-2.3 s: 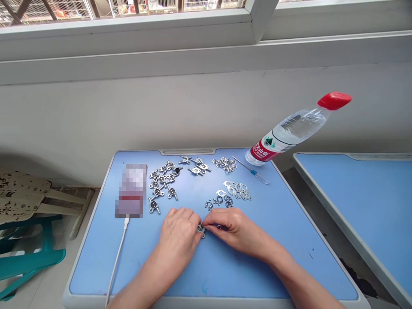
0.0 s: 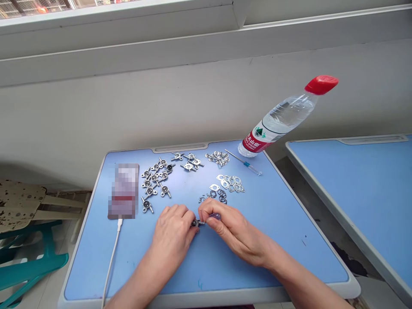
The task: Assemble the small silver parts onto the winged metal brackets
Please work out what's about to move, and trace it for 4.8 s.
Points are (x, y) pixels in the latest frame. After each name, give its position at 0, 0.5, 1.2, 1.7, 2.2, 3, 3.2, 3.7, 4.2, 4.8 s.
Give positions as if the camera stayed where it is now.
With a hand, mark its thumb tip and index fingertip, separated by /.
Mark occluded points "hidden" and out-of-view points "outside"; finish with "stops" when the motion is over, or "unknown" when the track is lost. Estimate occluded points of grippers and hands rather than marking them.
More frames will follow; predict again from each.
winged metal bracket: (195, 223) (194, 223) (194, 223) (194, 222) (194, 220) (191, 211) stops
thin metal screwdriver: (214, 215) hidden hidden hidden hidden (209, 209) (207, 212) (202, 212) (201, 209) (200, 209)
left hand: (193, 224)/(192, 227) (192, 222)/(194, 223) (191, 220)/(192, 226) (192, 224)/(197, 224) (194, 222)/(200, 221) (191, 215)/(198, 210) (190, 215)/(198, 211) (189, 216)/(196, 213) stops
right hand: (208, 215)/(208, 228) (206, 219)/(190, 218) (208, 220)/(188, 219) (205, 212)/(197, 214) (206, 216)/(196, 220) (211, 206)/(197, 199) (207, 206)/(199, 207) (203, 204)/(195, 207) (209, 204)/(191, 201) (201, 202)/(194, 200)

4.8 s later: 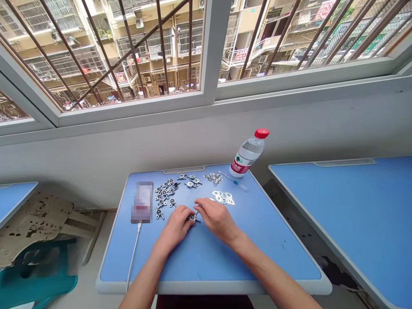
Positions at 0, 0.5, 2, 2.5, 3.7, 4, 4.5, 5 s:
right hand: (198, 205)/(194, 205) (197, 206)/(197, 211) (200, 204)/(198, 210) (194, 209)/(192, 214) (191, 209)/(182, 206) (193, 207)/(183, 208) (192, 211)/(184, 213) (190, 210)/(186, 211)

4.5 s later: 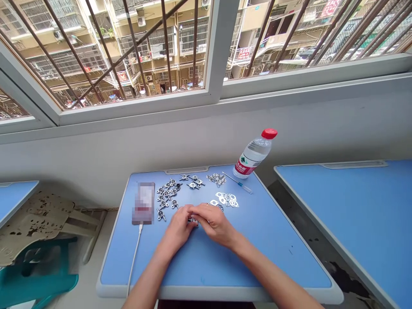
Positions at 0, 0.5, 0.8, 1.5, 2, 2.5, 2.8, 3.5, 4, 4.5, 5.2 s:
winged metal bracket: (192, 220) (194, 219) (195, 219) (195, 219) (195, 219) (196, 220) (195, 220) (196, 220) (195, 220) (186, 205) (187, 191)
thin metal screwdriver: hidden hidden hidden (202, 210) (202, 211) (204, 209) (201, 210) (198, 214) (199, 215) (211, 203) (213, 204)
left hand: (192, 221)/(196, 217) (194, 220)/(197, 220) (194, 221)/(198, 220) (194, 222)/(198, 221) (194, 222)/(198, 221) (195, 222)/(199, 221) (194, 221)/(198, 222) (194, 222)/(198, 222) (194, 223)/(198, 220) (187, 206)/(190, 205) unknown
right hand: (195, 214)/(186, 216) (193, 212)/(188, 214) (197, 212)/(190, 215) (206, 206)/(201, 208) (204, 209)/(200, 213) (207, 201)/(205, 206) (206, 206)/(198, 207) (202, 210)/(196, 216) (203, 210)/(198, 214) (221, 199)/(217, 196) (220, 200)/(217, 197)

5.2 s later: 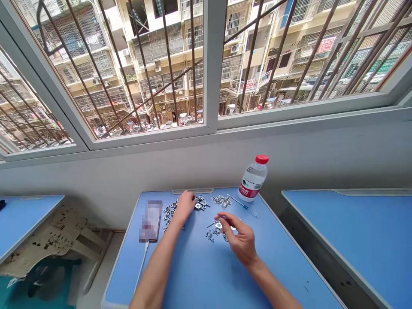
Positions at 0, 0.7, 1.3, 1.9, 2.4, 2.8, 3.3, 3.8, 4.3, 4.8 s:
winged metal bracket: (193, 211) (195, 200) stops
winged metal bracket: (166, 227) (168, 234) (190, 256) (198, 250) (201, 246) (200, 245) (199, 247) (196, 247) (196, 246) (202, 247)
thin metal screwdriver: (214, 222) (219, 222) (224, 220) (236, 209) hidden hidden hidden hidden hidden (241, 224)
small silver lever piece: hidden hidden hidden hidden hidden hidden (229, 205) (199, 247) (200, 248) (203, 250)
right hand: (221, 219)/(217, 216) (220, 223)/(216, 221) (222, 219)/(218, 216) (234, 210)/(229, 212) (241, 218)/(236, 219) (236, 209)/(230, 203) (231, 209)/(227, 210) (208, 252)/(204, 257) (208, 256)/(201, 256) (236, 223)/(233, 228)

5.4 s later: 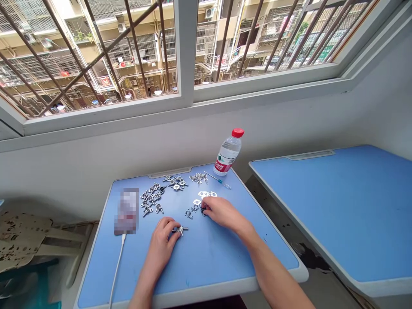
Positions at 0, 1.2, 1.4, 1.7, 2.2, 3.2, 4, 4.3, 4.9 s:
thin metal screwdriver: hidden (193, 235) (193, 235) (193, 236) (190, 234) hidden hidden (198, 216) (192, 229)
small dark ring washer: (203, 209) (186, 232) (184, 232) (183, 231) (181, 231) hidden hidden hidden hidden
flat silver oval plate: hidden hidden hidden hidden hidden (216, 199) (207, 201) (189, 219) (182, 230)
right hand: (209, 211)/(205, 212) (191, 234)/(189, 241) (189, 236)/(187, 242) (189, 234)/(188, 240) (188, 229)/(186, 234) (220, 197)/(217, 201) (205, 198)/(208, 201) (193, 218)/(189, 223) (189, 232)/(187, 238)

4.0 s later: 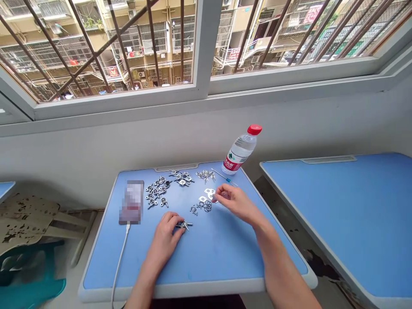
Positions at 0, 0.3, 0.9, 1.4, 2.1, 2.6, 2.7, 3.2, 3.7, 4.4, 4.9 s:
thin metal screwdriver: hidden (204, 212) (197, 224) (196, 224) (195, 224) (196, 226) (196, 226) (196, 227) (196, 229) (196, 229) (199, 225)
flat silver oval plate: (214, 198) (194, 215) (187, 224) stops
right hand: (213, 194)/(215, 198) (199, 213)/(195, 218) (194, 227)/(191, 232) (189, 219)/(188, 223) (197, 224)/(194, 228) (197, 226)/(195, 230) (196, 226)/(195, 230) (197, 227)/(195, 232) (197, 227)/(195, 233) (197, 228)/(195, 233) (199, 223)/(197, 228)

